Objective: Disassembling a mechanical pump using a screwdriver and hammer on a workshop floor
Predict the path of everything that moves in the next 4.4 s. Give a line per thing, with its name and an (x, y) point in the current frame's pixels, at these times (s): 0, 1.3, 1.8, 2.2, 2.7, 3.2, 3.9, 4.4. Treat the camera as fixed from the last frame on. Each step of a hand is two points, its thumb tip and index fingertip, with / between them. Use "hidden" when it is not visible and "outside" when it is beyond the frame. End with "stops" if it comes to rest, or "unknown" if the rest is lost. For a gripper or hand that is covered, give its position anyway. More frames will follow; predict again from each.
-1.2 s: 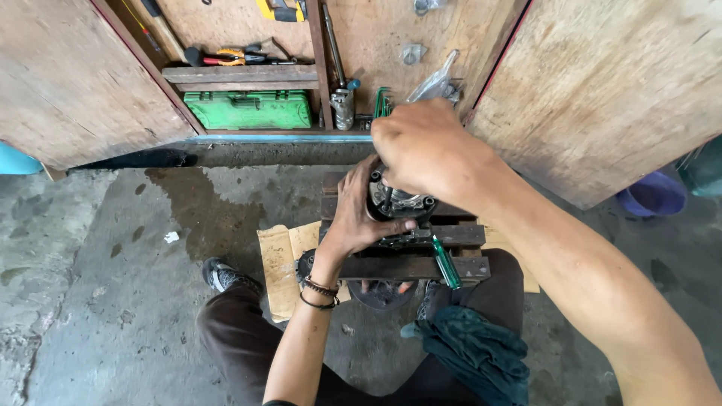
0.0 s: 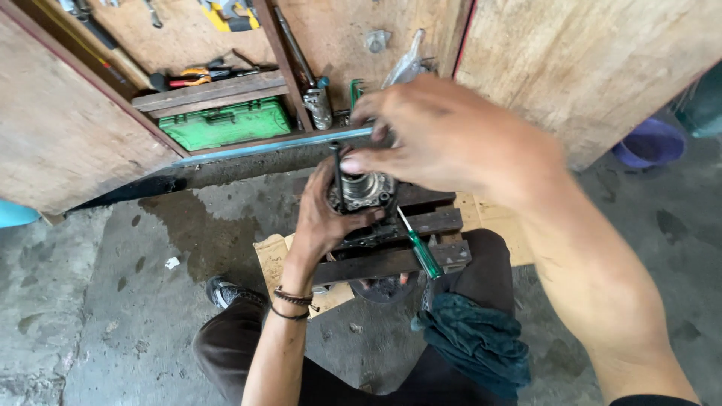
metal pump body: (365, 197) hidden (382, 195) (385, 200) (364, 207) (360, 206) stops
long black bolt: (338, 176) hidden (308, 188) (319, 201) (321, 200) (329, 196) stops
red-handled claw hammer: hidden (502, 348) (530, 323) (557, 299) (492, 250) (486, 242) (453, 231) (454, 238)
right hand: (362, 162)/(367, 125) (485, 347)/(489, 352) (478, 312)/(478, 305) (548, 307)/(556, 301) (492, 266)/(498, 263) (484, 262)/(489, 248) (456, 249)/(459, 221) (452, 260)/(455, 233)

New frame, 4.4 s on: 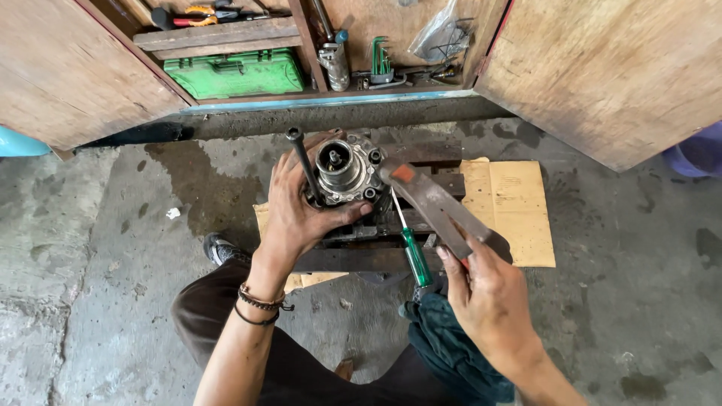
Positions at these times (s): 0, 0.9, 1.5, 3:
metal pump body: (344, 177) (360, 180) (356, 179) (336, 214)
long black bolt: (306, 165) (306, 161) (281, 184) (290, 220)
red-handled claw hammer: (453, 229) (580, 238) (515, 250) hidden
left hand: (371, 212)/(342, 143) (367, 236)/(340, 123) (368, 237)/(349, 133) (349, 259)/(296, 206)
right hand: (447, 255)/(455, 223) (563, 274)/(574, 259) (509, 257)/(514, 258) (386, 244)/(383, 144)

